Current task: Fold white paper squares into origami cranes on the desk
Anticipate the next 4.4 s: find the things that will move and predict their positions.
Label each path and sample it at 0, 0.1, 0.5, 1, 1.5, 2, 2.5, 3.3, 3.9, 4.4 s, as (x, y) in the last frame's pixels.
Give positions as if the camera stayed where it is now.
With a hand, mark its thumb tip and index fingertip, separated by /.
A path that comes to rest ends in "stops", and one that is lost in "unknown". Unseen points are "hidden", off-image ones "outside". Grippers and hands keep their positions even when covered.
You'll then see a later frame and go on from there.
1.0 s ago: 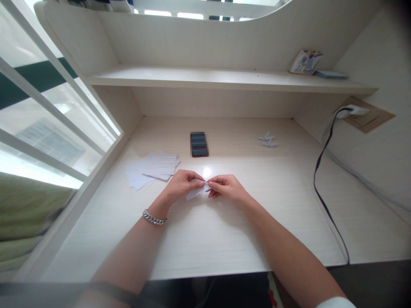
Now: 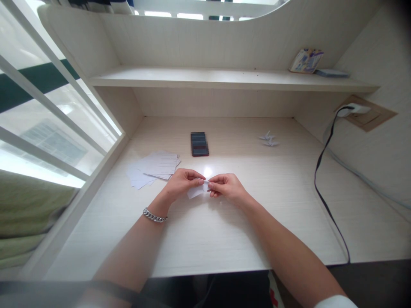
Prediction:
folded white paper square: (198, 189) (198, 189) (199, 184) (199, 184) (198, 184) (200, 184) (200, 179) (200, 181) (201, 184) (204, 187)
left hand: (205, 181)/(205, 181) (205, 181)/(205, 181) (205, 176)/(204, 178) (205, 176)/(203, 178) (203, 173)/(202, 176) (205, 176)/(204, 177) (200, 172)/(199, 173) (202, 173)/(200, 175) (205, 176)/(204, 179) (207, 178)/(207, 181)
right hand: (208, 185)/(206, 185) (208, 185)/(206, 185) (209, 181)/(208, 181) (208, 181)/(207, 183) (209, 181)/(207, 182) (209, 180)/(208, 182) (212, 177)/(213, 182) (213, 179)/(213, 183) (208, 181)/(208, 186) (209, 182)/(209, 185)

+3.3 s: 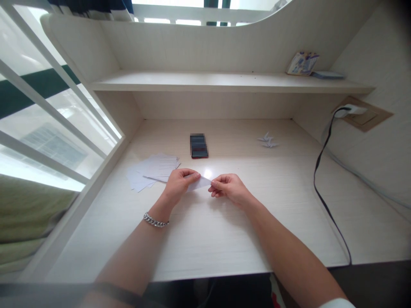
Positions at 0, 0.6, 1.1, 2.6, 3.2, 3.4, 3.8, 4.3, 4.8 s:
folded white paper square: (200, 183) (201, 186) (203, 189) (202, 182) (213, 182) (204, 196) (208, 193) (199, 168) (213, 170)
left hand: (201, 175)/(200, 177) (204, 178)/(203, 181) (206, 180)/(206, 183) (202, 176)/(202, 178) (196, 180)/(199, 182) (205, 184)/(208, 187) (199, 183)/(201, 187) (207, 175)/(202, 167) (213, 182)/(212, 174)
right hand: (212, 181)/(212, 185) (207, 183)/(207, 188) (208, 184)/(208, 187) (214, 179)/(213, 183) (225, 173)/(225, 176) (216, 181)/(216, 184) (221, 177)/(221, 181) (215, 173)/(214, 175) (208, 183)/(207, 173)

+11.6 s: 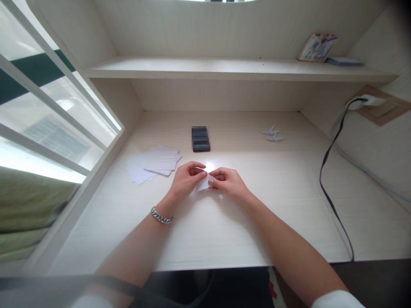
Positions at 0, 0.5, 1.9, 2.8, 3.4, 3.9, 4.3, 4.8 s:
folded white paper square: (205, 183) (206, 175) (204, 176) (203, 174) (203, 176) (203, 177) (202, 178) (207, 176)

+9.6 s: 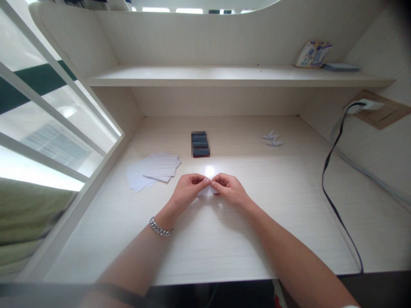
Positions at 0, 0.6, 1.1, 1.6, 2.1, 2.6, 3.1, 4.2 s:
folded white paper square: (206, 189) (207, 186) (204, 180) (211, 195) (215, 185) (212, 179) (207, 176) (215, 177)
left hand: (210, 181)/(211, 183) (207, 178)/(205, 180) (204, 174)/(204, 175) (208, 186)/(212, 186) (205, 188)/(211, 180) (209, 181)/(206, 176) (210, 182)/(208, 178) (210, 182)/(206, 172)
right hand: (212, 183)/(211, 187) (218, 189)/(218, 191) (216, 176)/(215, 180) (216, 179)/(217, 183) (223, 173)/(223, 177) (216, 179)/(217, 177) (214, 182)/(212, 181) (217, 176)/(215, 179)

